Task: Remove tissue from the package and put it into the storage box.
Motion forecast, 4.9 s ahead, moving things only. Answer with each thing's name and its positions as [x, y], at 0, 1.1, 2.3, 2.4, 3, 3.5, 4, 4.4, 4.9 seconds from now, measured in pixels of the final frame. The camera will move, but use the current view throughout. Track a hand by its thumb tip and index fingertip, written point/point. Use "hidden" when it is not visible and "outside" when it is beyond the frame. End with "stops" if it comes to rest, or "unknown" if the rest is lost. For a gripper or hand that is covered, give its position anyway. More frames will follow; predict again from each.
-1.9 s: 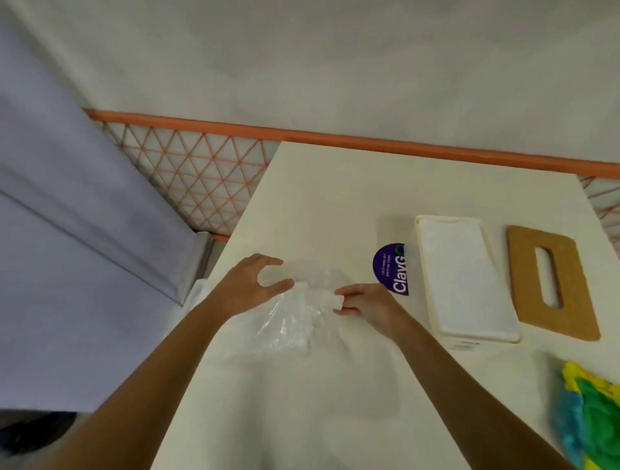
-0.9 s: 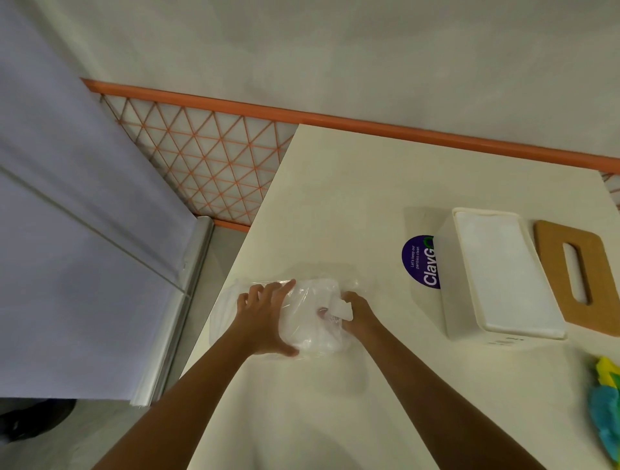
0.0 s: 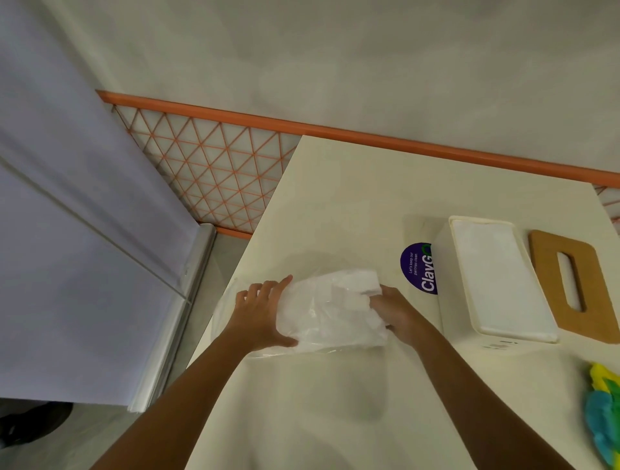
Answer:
stack of white tissues: [331, 310] [522, 265] [543, 285] [533, 273] [514, 271] [501, 276] [508, 277] [502, 281] [503, 285]
clear plastic package: [286, 320] [333, 305] stops
left hand: [301, 338]/[288, 272] [388, 267]/[353, 234] [493, 199]/[500, 212] [460, 190]/[486, 209] [505, 240]/[479, 233] [481, 262]/[462, 226] [494, 303]/[487, 239] [487, 312]/[475, 250] [489, 305]/[500, 235]
right hand: [355, 302]/[348, 294] [560, 245]/[564, 232] [571, 264]/[554, 266] [567, 258]/[547, 260] [542, 249]/[518, 259] [522, 269]/[530, 253] [533, 295]/[536, 244] [520, 294]/[510, 269] [513, 249]/[499, 226]

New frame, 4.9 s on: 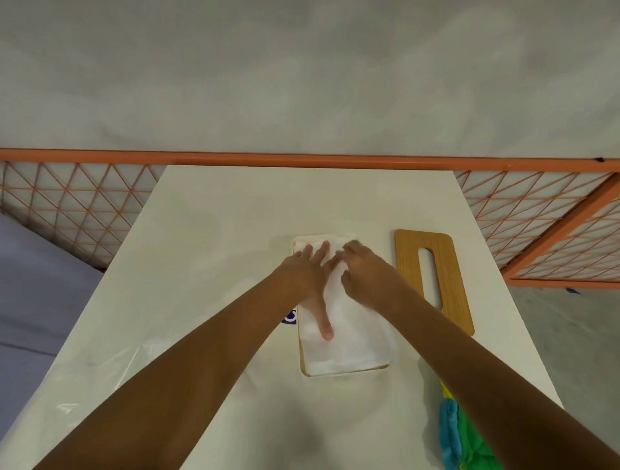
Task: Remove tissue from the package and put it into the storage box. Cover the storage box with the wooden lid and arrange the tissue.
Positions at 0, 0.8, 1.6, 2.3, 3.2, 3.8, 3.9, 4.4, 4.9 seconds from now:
slotted wooden lid: [432, 279] [432, 279] [432, 279] [440, 278] [345, 313] [337, 300] stops
left hand: [329, 335]/[343, 250] [330, 351]/[338, 267] [397, 274]/[382, 233] [412, 275]/[405, 279] [308, 318]/[307, 299] [303, 309]/[303, 292] [301, 309]/[303, 292] [301, 318]/[295, 297] [296, 242]/[294, 243]
right hand: [345, 267]/[335, 243] [362, 358]/[330, 285] [416, 278]/[415, 254] [458, 280]/[461, 285] [372, 304]/[378, 290] [366, 294]/[370, 280] [367, 293]/[371, 279] [372, 293]/[373, 280] [359, 233]/[358, 241]

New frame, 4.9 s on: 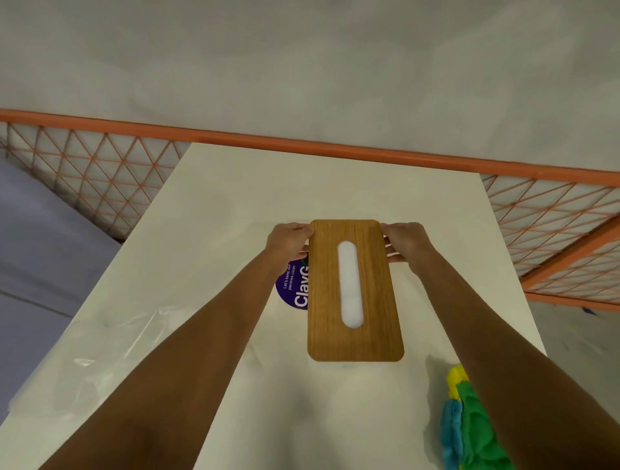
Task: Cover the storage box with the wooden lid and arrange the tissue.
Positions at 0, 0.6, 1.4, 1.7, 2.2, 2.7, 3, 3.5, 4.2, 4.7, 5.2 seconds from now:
stack of white tissues: [350, 285] [350, 285] [350, 285] [350, 285] [350, 285] [350, 302] [349, 301] [351, 293] [351, 294] [349, 287] [350, 299]
left hand: [315, 228]/[312, 229] [317, 227]/[316, 226] [318, 344]/[315, 324] [314, 342]/[313, 331] [350, 290]/[350, 260] [342, 285]/[341, 271] [351, 280]/[345, 267] [355, 265]/[345, 254] [362, 257]/[341, 242] [340, 252]/[337, 259] [367, 252]/[363, 243]
right hand: [379, 225]/[377, 234] [376, 227]/[373, 227] [393, 338]/[389, 320] [394, 338]/[391, 320] [386, 328]/[383, 308] [378, 321]/[379, 304] [378, 321]/[380, 304] [381, 323]/[382, 309] stops

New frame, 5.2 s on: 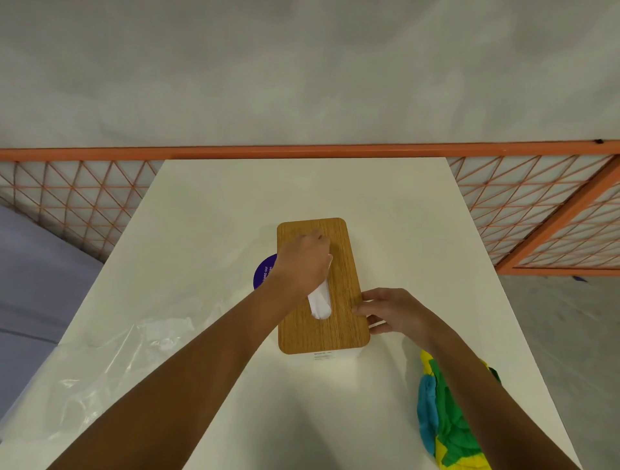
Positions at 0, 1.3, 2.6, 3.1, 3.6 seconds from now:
stack of white tissues: [320, 291] [314, 275] [304, 259] [278, 217] [216, 192]
white storage box: [323, 356] [323, 356] [323, 334] [266, 255] [215, 227]
slotted wooden lid: [320, 283] [320, 283] [309, 268] [283, 223] [222, 196]
left hand: [330, 244]/[327, 237] [306, 300]/[307, 303] [288, 306]/[277, 293] [216, 213]/[207, 206] [164, 202]/[168, 199]
right hand: [350, 311]/[352, 301] [351, 311]/[353, 305] [354, 306]/[354, 288] [337, 224]/[337, 236] [263, 194]/[274, 186]

